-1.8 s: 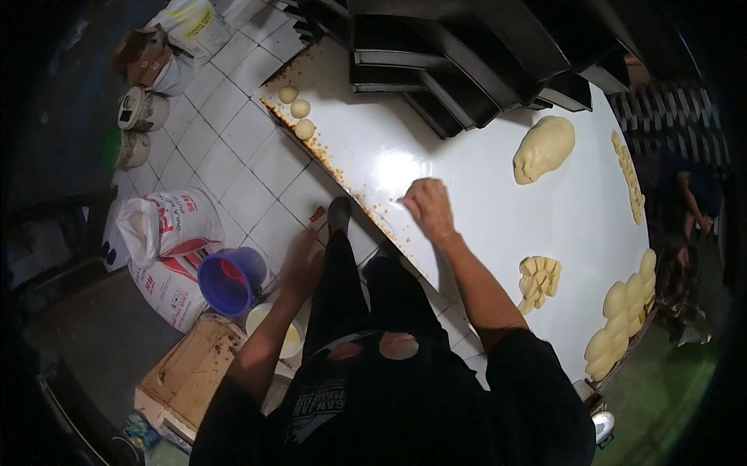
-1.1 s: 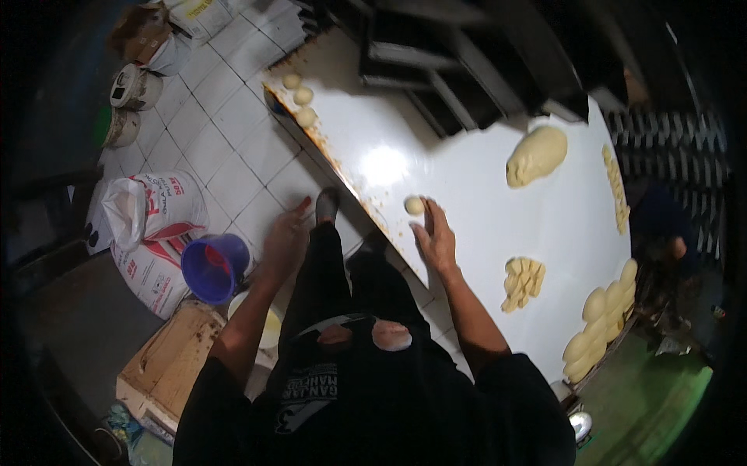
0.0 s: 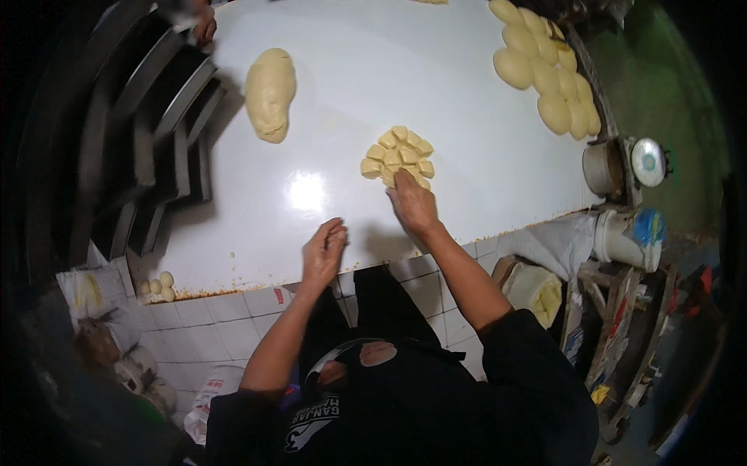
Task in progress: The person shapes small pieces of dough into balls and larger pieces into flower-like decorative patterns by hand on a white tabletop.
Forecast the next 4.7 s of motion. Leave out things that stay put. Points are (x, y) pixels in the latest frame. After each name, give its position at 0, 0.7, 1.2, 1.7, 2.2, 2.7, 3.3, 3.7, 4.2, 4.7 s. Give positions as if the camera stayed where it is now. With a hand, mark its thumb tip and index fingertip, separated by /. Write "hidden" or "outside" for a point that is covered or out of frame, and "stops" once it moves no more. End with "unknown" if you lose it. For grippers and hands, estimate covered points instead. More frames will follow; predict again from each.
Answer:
small dough ball: hidden hidden hidden hidden hidden hidden hidden (293, 231) (191, 246) (167, 263)
small dough ball: hidden (242, 286) hidden hidden hidden hidden hidden hidden hidden (240, 247)
left hand: (342, 233)/(340, 221) (246, 281)/(237, 264) (261, 247)/(256, 242) (281, 261)/(275, 258) (275, 229)/(265, 226) (271, 260)/(265, 258) (254, 271)/(245, 269) (236, 244)/(227, 248) (265, 277)/(257, 269) (243, 267)/(212, 255)
right hand: (392, 189)/(399, 183) (359, 227)/(365, 225) (315, 235)/(323, 224) (284, 249)/(297, 241) (283, 206)/(294, 201) (307, 223)/(311, 210) (282, 224)/(278, 221) (283, 237)/(273, 224) (196, 257)/(185, 236) (231, 253)/(223, 242)

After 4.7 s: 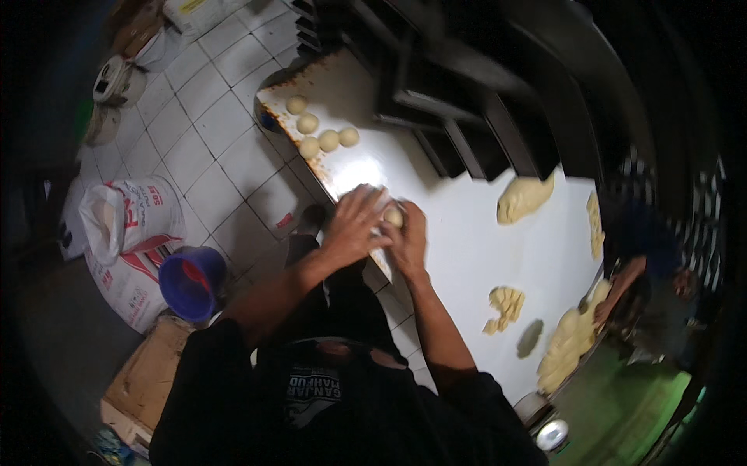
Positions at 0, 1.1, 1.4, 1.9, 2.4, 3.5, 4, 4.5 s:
small dough ball: (393, 217) (421, 242) (427, 248) (430, 275) (374, 142) stops
left hand: (387, 237)/(388, 200) (304, 280)/(307, 262) (315, 286)/(320, 268) (321, 270)/(326, 251) (287, 242)/(283, 227) (297, 249)/(288, 246) (283, 237)/(274, 234) (283, 228)/(275, 221)
right hand: (394, 217)/(402, 204) (428, 236)/(430, 240) (454, 239)/(442, 222) (427, 286)/(441, 272) (392, 187)/(402, 178) (377, 334)/(379, 338) (346, 320)/(353, 323) (346, 329)/(346, 332)

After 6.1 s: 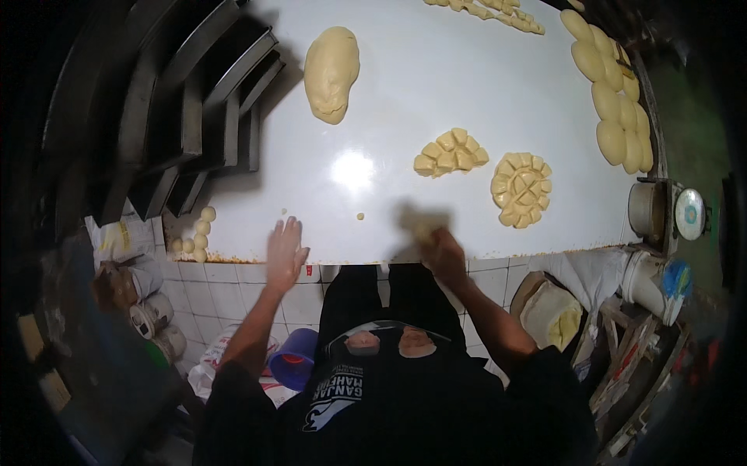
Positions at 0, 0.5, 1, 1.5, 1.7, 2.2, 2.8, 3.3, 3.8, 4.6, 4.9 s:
small dough ball: (425, 234) (417, 235) (409, 235) hidden hidden hidden (275, 219) (227, 226) (189, 232) stops
left hand: (304, 245)/(294, 224) (312, 197)/(305, 196) (314, 244)/(309, 241) (325, 213)/(318, 208) (290, 228)/(285, 227) (323, 230)/(314, 228) (242, 259)/(227, 253) (202, 217)/(200, 211) (370, 229)/(371, 220) (299, 241)/(298, 218) (305, 254)/(302, 244)
right hand: (419, 244)/(428, 236) (388, 195)/(403, 192) (394, 233)/(405, 227) (387, 201)/(395, 198) (399, 212)/(401, 209) (347, 234)/(352, 228) (273, 229)/(262, 207) (278, 269)/(271, 257) (419, 175)/(427, 170) (360, 232)/(369, 221) (345, 250)/(351, 241)

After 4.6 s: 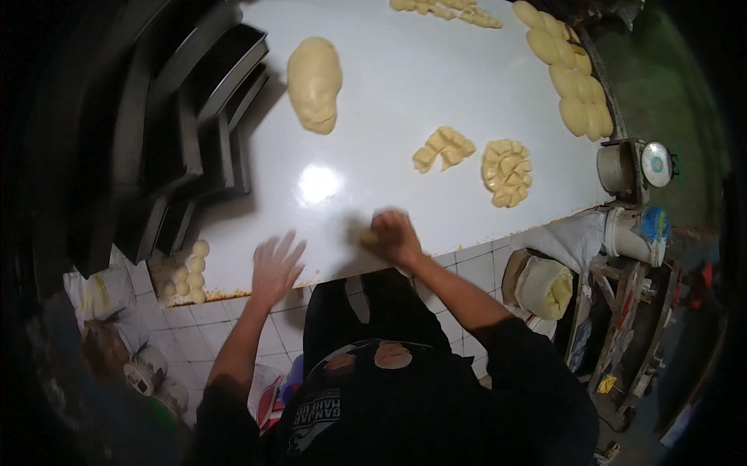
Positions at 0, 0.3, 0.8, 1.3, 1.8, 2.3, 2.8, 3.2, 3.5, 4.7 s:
small dough ball: hidden hidden hidden hidden hidden hidden (281, 267) (234, 280) (211, 287) hidden
small dough ball: (366, 236) hidden hidden hidden hidden hidden (358, 231) (358, 218) (222, 244) (183, 256)
left hand: (302, 261)/(299, 237) (308, 275)/(303, 265) (309, 233)/(300, 230) (304, 269)/(300, 268) (324, 255)/(313, 254) (287, 231)/(278, 231) (298, 279)/(254, 274) (297, 265)/(279, 251) (221, 287)/(199, 283) (296, 258)/(297, 251)
right hand: (363, 241)/(370, 228) (348, 263)/(353, 252) (326, 209)/(337, 209) (355, 242)/(362, 233) (331, 250)/(337, 238) (330, 203)/(333, 195) (359, 210)/(345, 204) (357, 228)/(347, 205) (215, 268)/(205, 251) (424, 186)/(427, 179)

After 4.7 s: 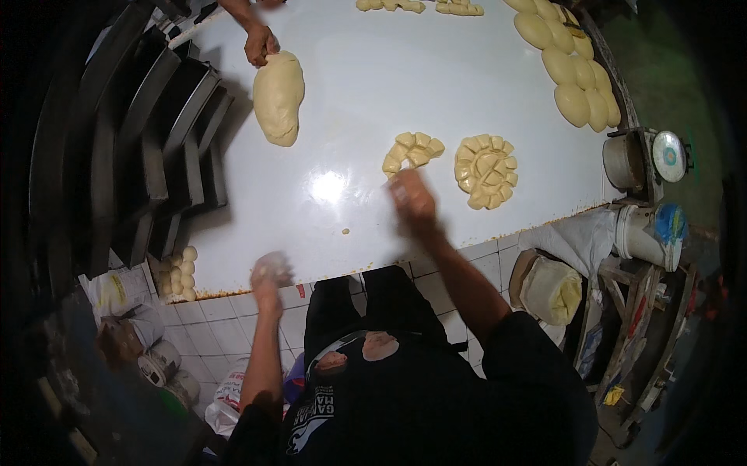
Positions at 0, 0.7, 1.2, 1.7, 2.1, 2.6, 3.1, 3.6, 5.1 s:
small dough ball: hidden hidden hidden hidden hidden hidden (277, 232) (202, 266) (202, 266)
left hand: (269, 264)/(272, 257) (279, 276)/(272, 269) (261, 258)/(252, 252) (270, 271)/(264, 269) (254, 261)/(246, 262) (275, 264)/(268, 261) (265, 263)/(255, 259) (166, 290)/(154, 294) (258, 283)/(249, 273)
right hand: (385, 190)/(388, 183) (294, 263)/(297, 255) (290, 242)/(299, 233) (295, 254)/(298, 246) (282, 241)/(288, 232) (292, 249)/(296, 241) (273, 236)/(272, 227) (230, 288)/(215, 268) (343, 220)/(341, 214)

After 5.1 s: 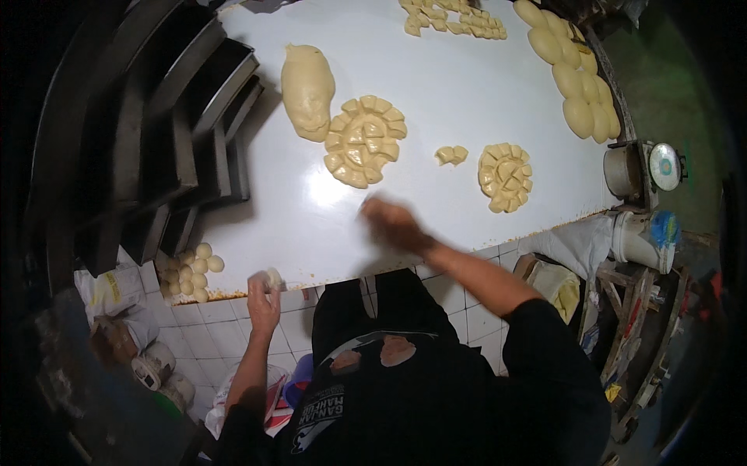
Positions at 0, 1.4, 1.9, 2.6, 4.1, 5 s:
small dough ball: (273, 278) hidden hidden hidden (211, 278) (211, 278)
left hand: (277, 283)/(267, 272) (277, 264)/(270, 263) (295, 261)/(288, 258) (285, 281)/(278, 271) (379, 236)/(376, 229) (337, 230)/(329, 228)
right hand: (368, 220)/(366, 214) (311, 246)/(321, 238) (314, 248)/(324, 243) (227, 256)/(225, 231) (388, 228)/(393, 220) (368, 222)/(377, 216)

